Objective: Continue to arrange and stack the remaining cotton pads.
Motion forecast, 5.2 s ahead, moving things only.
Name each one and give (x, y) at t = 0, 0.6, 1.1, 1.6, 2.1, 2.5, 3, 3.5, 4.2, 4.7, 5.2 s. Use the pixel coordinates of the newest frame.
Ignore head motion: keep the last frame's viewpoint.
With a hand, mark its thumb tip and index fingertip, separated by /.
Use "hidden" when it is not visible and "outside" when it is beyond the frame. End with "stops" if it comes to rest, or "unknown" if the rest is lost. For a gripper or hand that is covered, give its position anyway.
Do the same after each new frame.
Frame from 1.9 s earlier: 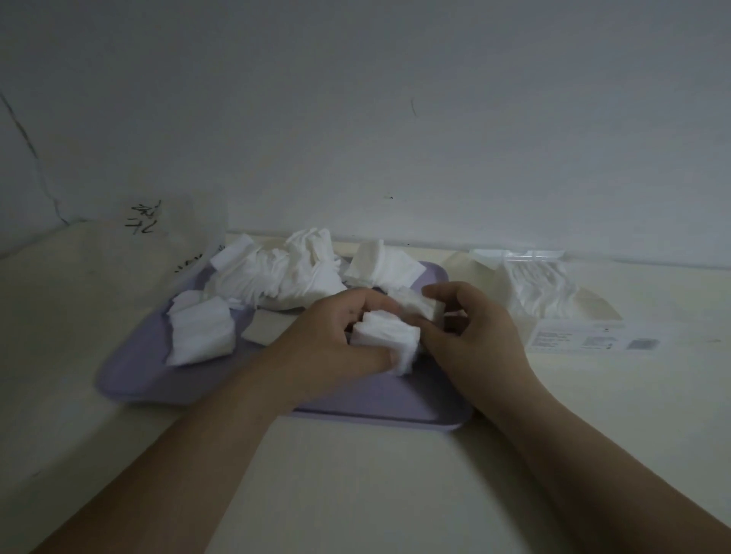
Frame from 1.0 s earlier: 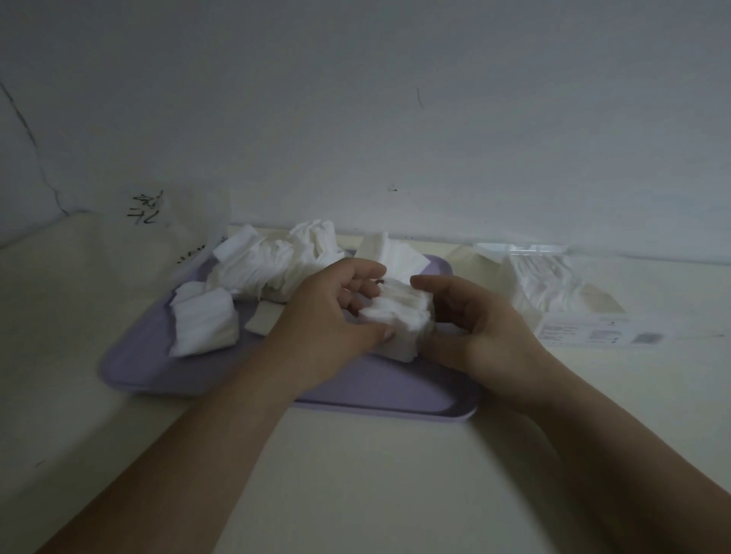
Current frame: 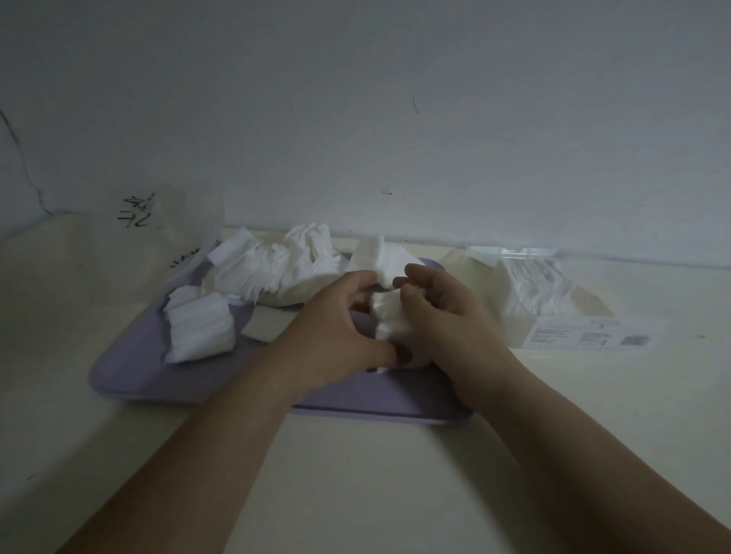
stack of white cotton pads: (393, 323) (390, 322) (395, 319) (398, 321) (396, 328) (413, 310) (467, 273) (682, 217) (601, 278) (600, 280) (584, 282)
left hand: (408, 361)/(388, 281) (411, 355)/(408, 316) (385, 346)/(374, 321) (384, 343)/(388, 313) (380, 287)/(372, 320) (411, 318)/(399, 299) (435, 272)/(438, 266) (551, 265)/(548, 241) (555, 297)/(539, 295) (555, 275)/(563, 261) (521, 270)/(538, 256)
right hand: (404, 286)/(401, 271) (398, 323)/(386, 281) (411, 341)/(409, 268) (413, 346)/(408, 266) (402, 347)/(403, 278) (409, 332)/(420, 275) (461, 267)/(448, 276) (639, 226)/(644, 243) (598, 270)/(604, 293) (607, 267)/(590, 272) (623, 270)/(603, 227)

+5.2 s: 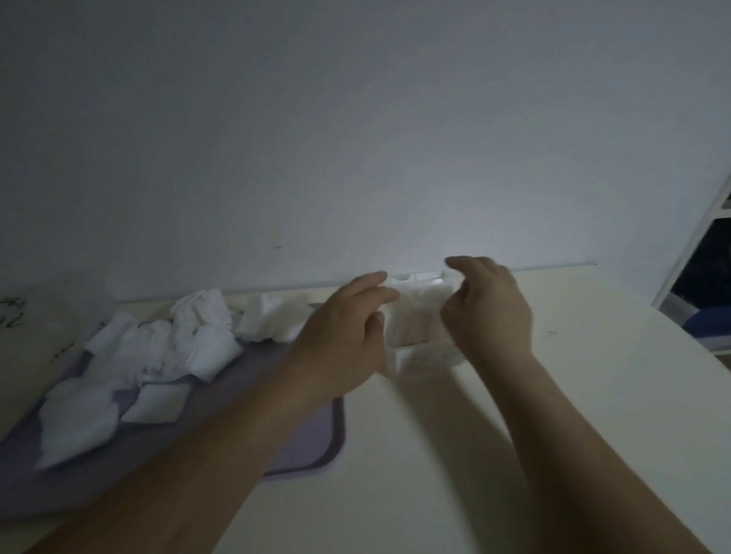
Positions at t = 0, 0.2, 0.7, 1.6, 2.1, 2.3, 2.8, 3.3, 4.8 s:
stack of white cotton pads: (273, 319) (273, 319) (283, 327) (266, 351) (280, 355) (281, 353) (274, 355) (281, 374) (285, 371)
left hand: (376, 311)/(396, 294) (288, 301)/(301, 273) (255, 350)/(273, 340) (270, 381)/(257, 356) (257, 358)/(268, 349) (252, 358)/(269, 354) (241, 356)/(253, 354) (255, 360)/(265, 354) (264, 379)/(273, 357)
right hand: (468, 294)/(449, 258) (439, 293)/(415, 262) (284, 338)/(287, 297) (264, 380)/(274, 344) (287, 374)/(278, 346) (286, 361)/(287, 334) (295, 356)/(307, 352) (292, 370)/(282, 358) (297, 357)/(293, 343)

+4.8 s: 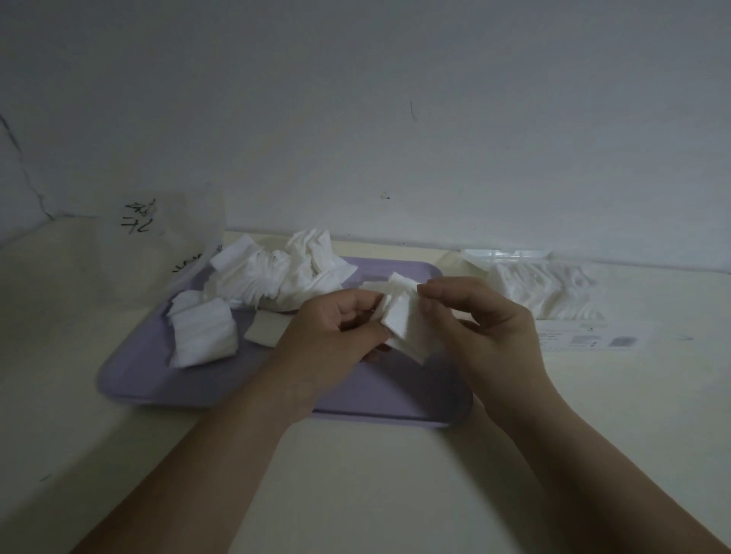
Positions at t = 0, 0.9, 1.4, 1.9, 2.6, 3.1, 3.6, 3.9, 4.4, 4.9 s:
stack of white cotton pads: (408, 321) (412, 331) (410, 327) (402, 341) (406, 342) (399, 334) (400, 346) (424, 312) (445, 297) (436, 305)
left hand: (388, 325)/(398, 305) (396, 329)/(401, 312) (392, 335)/(395, 315) (387, 313)/(393, 319) (380, 323)/(388, 326) (380, 326)/(383, 272) (392, 337)/(412, 311) (367, 298)/(388, 274) (409, 301)/(404, 288) (367, 321)/(372, 310)
right hand: (428, 308)/(426, 293) (415, 318)/(418, 309) (408, 318)/(416, 306) (395, 333)/(403, 315) (401, 326)/(420, 324) (404, 345)/(406, 303) (421, 338)/(406, 309) (421, 318)/(429, 286) (454, 299)/(461, 270) (444, 303)/(450, 278)

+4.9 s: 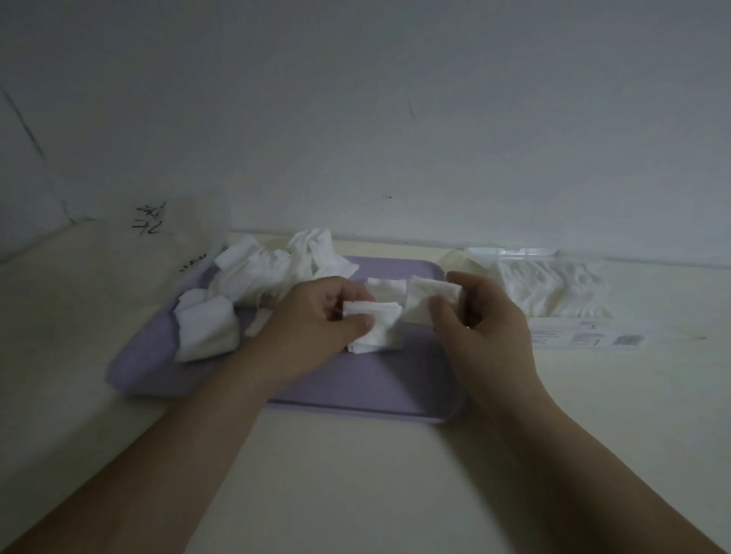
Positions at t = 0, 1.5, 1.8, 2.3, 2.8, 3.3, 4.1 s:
stack of white cotton pads: (432, 302) (394, 314) (395, 311) (401, 319) (392, 317) (398, 321) (396, 335)
left hand: (364, 318)/(369, 306) (373, 300)/(377, 287) (370, 296)/(377, 285) (380, 306)/(391, 292) (374, 301)/(365, 295) (385, 309)/(375, 305) (409, 362)/(399, 326)
right hand: (440, 299)/(446, 274) (419, 308)/(407, 293) (425, 308)/(414, 297) (433, 309)/(423, 295) (423, 307)/(416, 302) (426, 308)/(415, 303) (410, 312)/(410, 285)

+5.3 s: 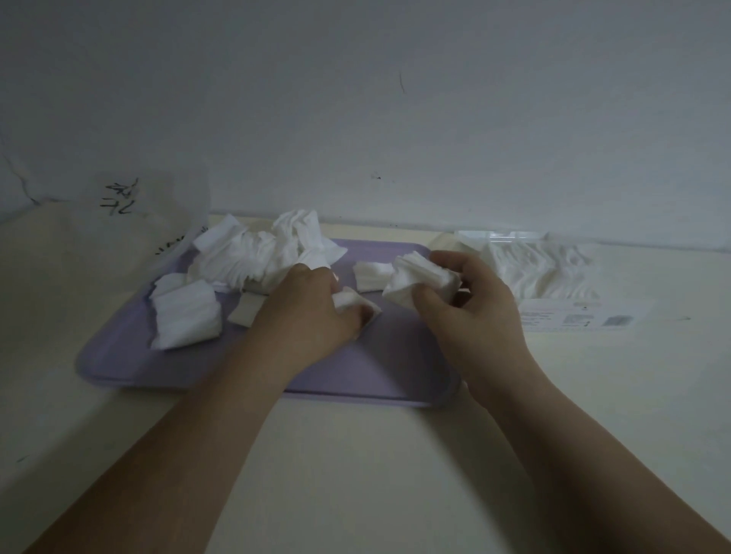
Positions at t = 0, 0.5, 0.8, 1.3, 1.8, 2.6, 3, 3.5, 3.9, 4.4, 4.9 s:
stack of white cotton pads: (419, 281) (419, 282) (421, 275) (398, 288) (396, 293) (397, 303) (393, 304) (385, 313) (390, 316) (395, 313) (400, 329)
left hand: (370, 308)/(328, 321) (364, 304)/(363, 295) (370, 299)/(380, 283) (370, 298)/(364, 282) (379, 295)/(378, 278) (380, 299)/(383, 290) (391, 323)/(373, 252) (400, 338)/(395, 298) (361, 329)/(374, 276) (365, 294)/(370, 294) (366, 297)/(376, 297)
right hand: (423, 288)/(431, 254) (422, 288)/(432, 261) (410, 290)/(430, 261) (401, 303)/(418, 262) (416, 285)/(412, 272) (419, 288)/(411, 264) (399, 323)/(406, 264) (399, 332)/(403, 257) (399, 325)/(397, 266) (397, 318)/(383, 269) (383, 302)/(384, 298)

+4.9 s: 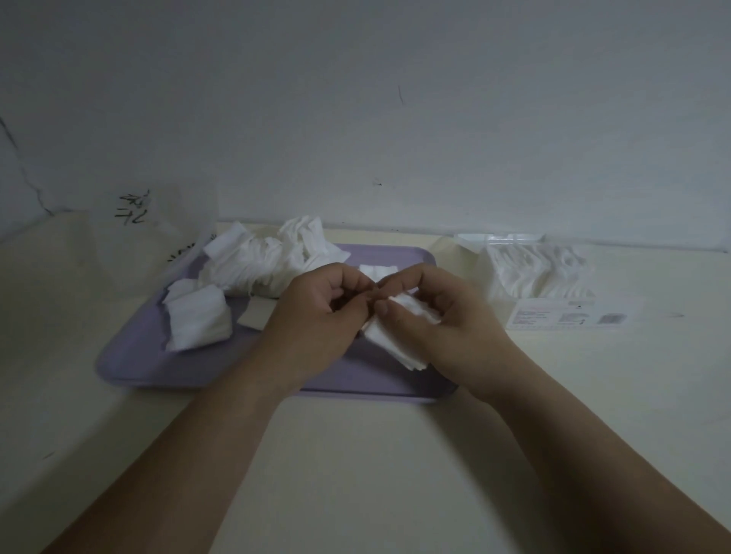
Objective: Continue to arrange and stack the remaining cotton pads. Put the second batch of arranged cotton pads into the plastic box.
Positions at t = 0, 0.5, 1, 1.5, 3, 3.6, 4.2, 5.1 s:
stack of white cotton pads: (401, 329) (404, 327) (404, 331) (404, 328) (393, 318) (392, 317) (392, 298) (651, 230)
left hand: (368, 299)/(378, 299) (377, 304)/(380, 292) (370, 303)/(381, 302) (337, 270)/(340, 275) (378, 317)/(367, 327) (382, 342)/(386, 307) (389, 318)/(398, 285) (569, 269)/(598, 261)
right hand: (385, 303)/(386, 300) (388, 305)/(391, 296) (392, 306)/(387, 305) (394, 303)/(394, 302) (389, 310)/(397, 281) (410, 323)/(404, 260) (406, 335)/(426, 242) (652, 237)/(650, 251)

